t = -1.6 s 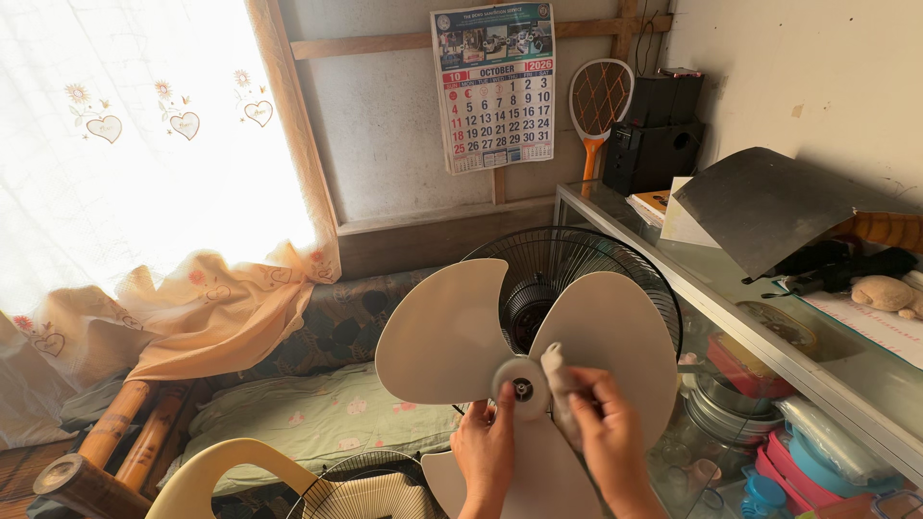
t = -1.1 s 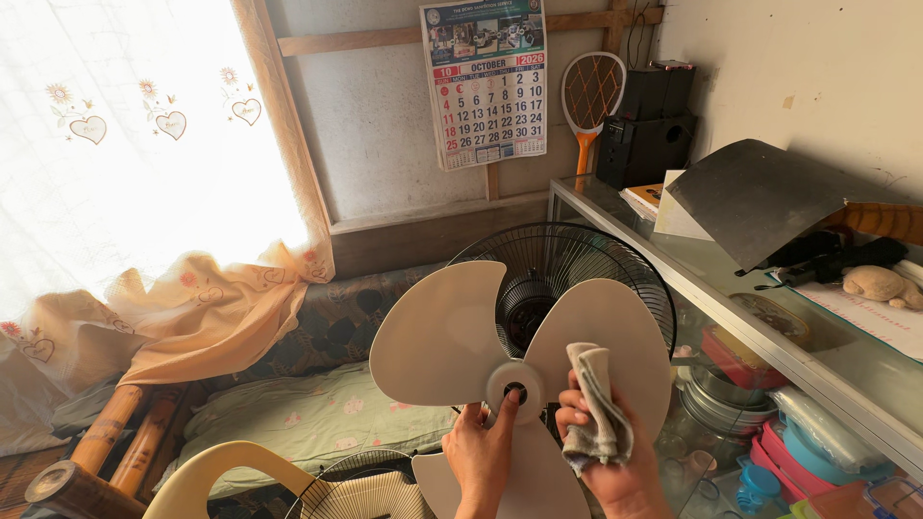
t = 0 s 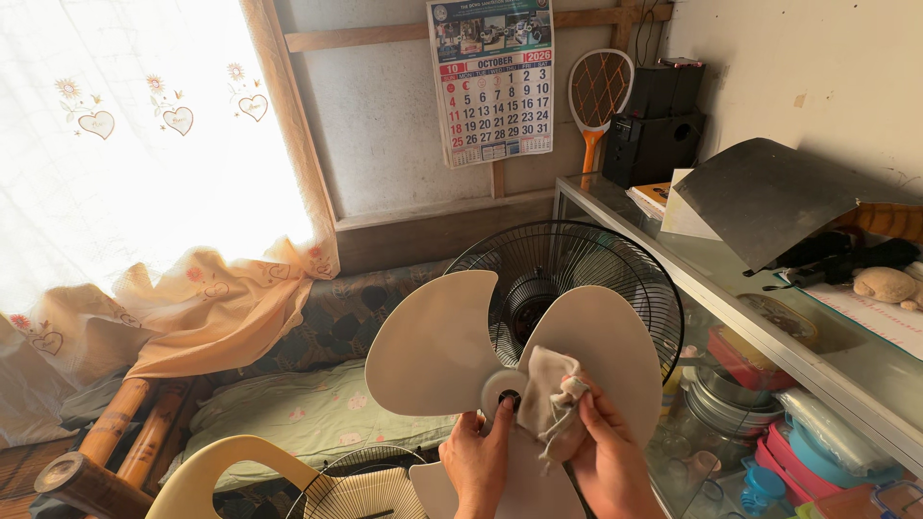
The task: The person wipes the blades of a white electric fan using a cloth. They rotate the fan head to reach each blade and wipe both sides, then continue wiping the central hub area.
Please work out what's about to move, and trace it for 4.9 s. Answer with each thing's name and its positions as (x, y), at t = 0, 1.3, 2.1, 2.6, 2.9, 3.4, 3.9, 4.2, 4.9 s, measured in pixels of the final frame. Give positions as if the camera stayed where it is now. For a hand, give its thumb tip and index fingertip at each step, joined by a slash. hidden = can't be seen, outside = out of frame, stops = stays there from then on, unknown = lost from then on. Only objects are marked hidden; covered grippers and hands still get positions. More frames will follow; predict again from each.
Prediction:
white three-blade fan propeller: (509, 399) (513, 403) (502, 404) (501, 402) (502, 404) (506, 402) (502, 403) (498, 407) (487, 411)
gray cleaning cloth: (552, 402) (545, 368) (557, 346) (554, 347) (557, 344) (555, 346) (558, 338) (551, 346) (566, 348)
left hand: (510, 402)/(484, 412) (510, 411)/(491, 429) (496, 405)/(480, 433) (496, 404)/(483, 427) (497, 404)/(481, 429) (502, 402)/(480, 435) (496, 402)/(476, 430) (492, 406)/(473, 435) (483, 410)/(465, 442)
right hand: (589, 396)/(569, 379) (525, 393)/(515, 361) (534, 393)/(507, 366) (532, 388)/(507, 366) (533, 391)/(508, 366) (534, 372)/(526, 361) (542, 359)/(534, 346) (550, 351)/(540, 334) (566, 333)/(550, 309)

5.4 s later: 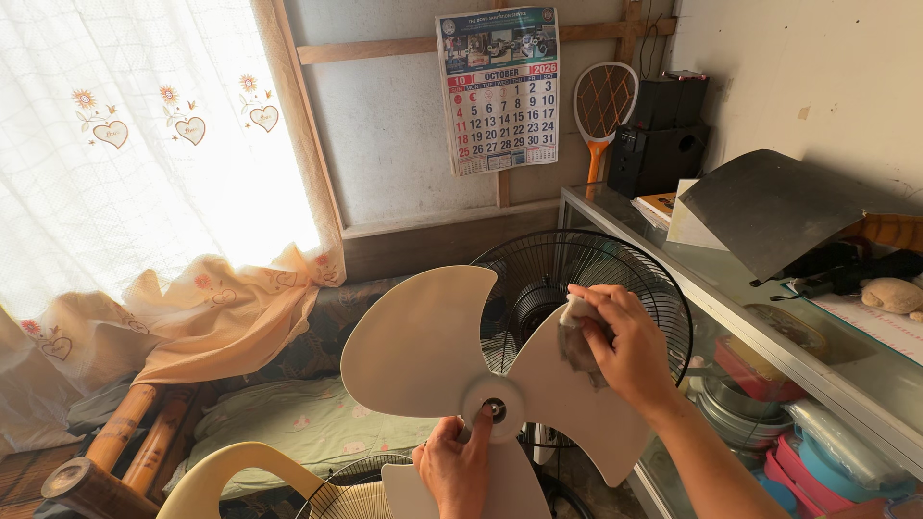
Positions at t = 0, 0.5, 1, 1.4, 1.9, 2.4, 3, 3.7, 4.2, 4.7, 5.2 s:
white three-blade fan propeller: (493, 409) (495, 400) (491, 397) (497, 393) (496, 389) (499, 394) (502, 400) (498, 398) (493, 398) (484, 392) (478, 390)
gray cleaning cloth: (581, 340) (597, 329) (600, 340) (608, 352) (605, 369) (597, 344) (568, 326) (548, 342) (544, 352) (550, 367) (568, 384)
left hand: (488, 409)/(472, 443) (491, 403)/(475, 426) (483, 398)/(479, 433) (488, 394)/(487, 422) (490, 391)/(492, 420) (492, 397)/(494, 407) (495, 404)/(497, 418) (492, 400)/(491, 420) (486, 400)/(485, 424) (477, 396)/(477, 420) (471, 391)/(475, 408)
right hand: (583, 320)/(572, 288) (604, 310)/(610, 271) (612, 323)/(626, 286) (618, 344)/(640, 307) (582, 383)/(609, 339) (572, 356)/(604, 310) (563, 354)/(567, 301) (551, 381)/(527, 338) (546, 399)/(524, 358) (555, 412)/(529, 375) (572, 426)/(544, 388)

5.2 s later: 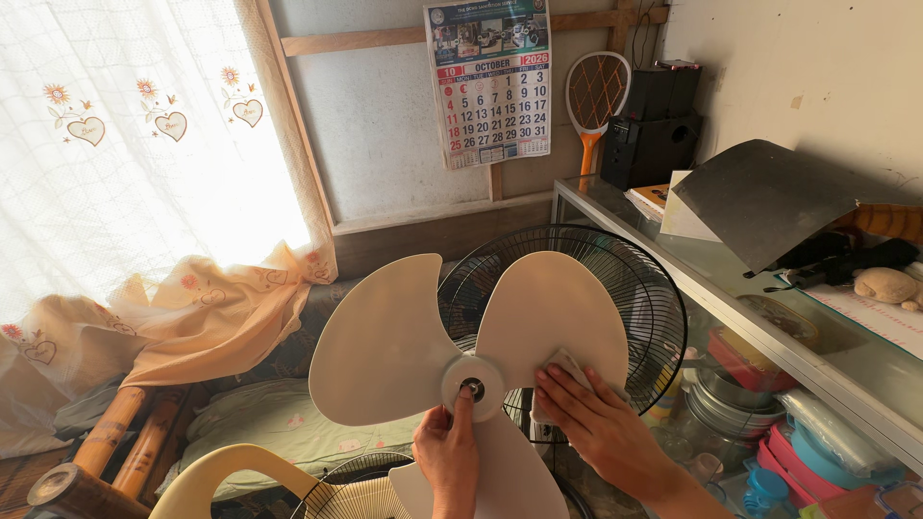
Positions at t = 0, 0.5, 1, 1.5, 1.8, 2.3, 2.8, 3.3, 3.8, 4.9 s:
white three-blade fan propeller: (472, 389) (473, 380) (492, 357) (518, 362) (517, 358) (514, 326) (487, 348) (466, 384) (476, 373) (533, 378)
gray cleaning cloth: (562, 382) (602, 378) (687, 335) (673, 312) (680, 332) (676, 364) (647, 394) (617, 440) (672, 391) (590, 371)
left hand: (464, 390)/(469, 407) (465, 382)/(470, 394) (486, 358)/(482, 371) (511, 364)/(495, 389) (511, 362)/(493, 374) (534, 390)/(502, 375) (504, 359)/(525, 360) (456, 380)/(490, 379) (468, 368)/(493, 375) (528, 372)/(547, 381)
right hand: (567, 424)/(538, 386) (599, 419)/(584, 376) (704, 334)/(718, 288) (660, 303)/(667, 270) (665, 315)/(669, 298) (674, 336)/(685, 331) (648, 378)/(656, 373) (626, 425)/(625, 423) (701, 380)/(691, 357) (587, 370)/(581, 364)

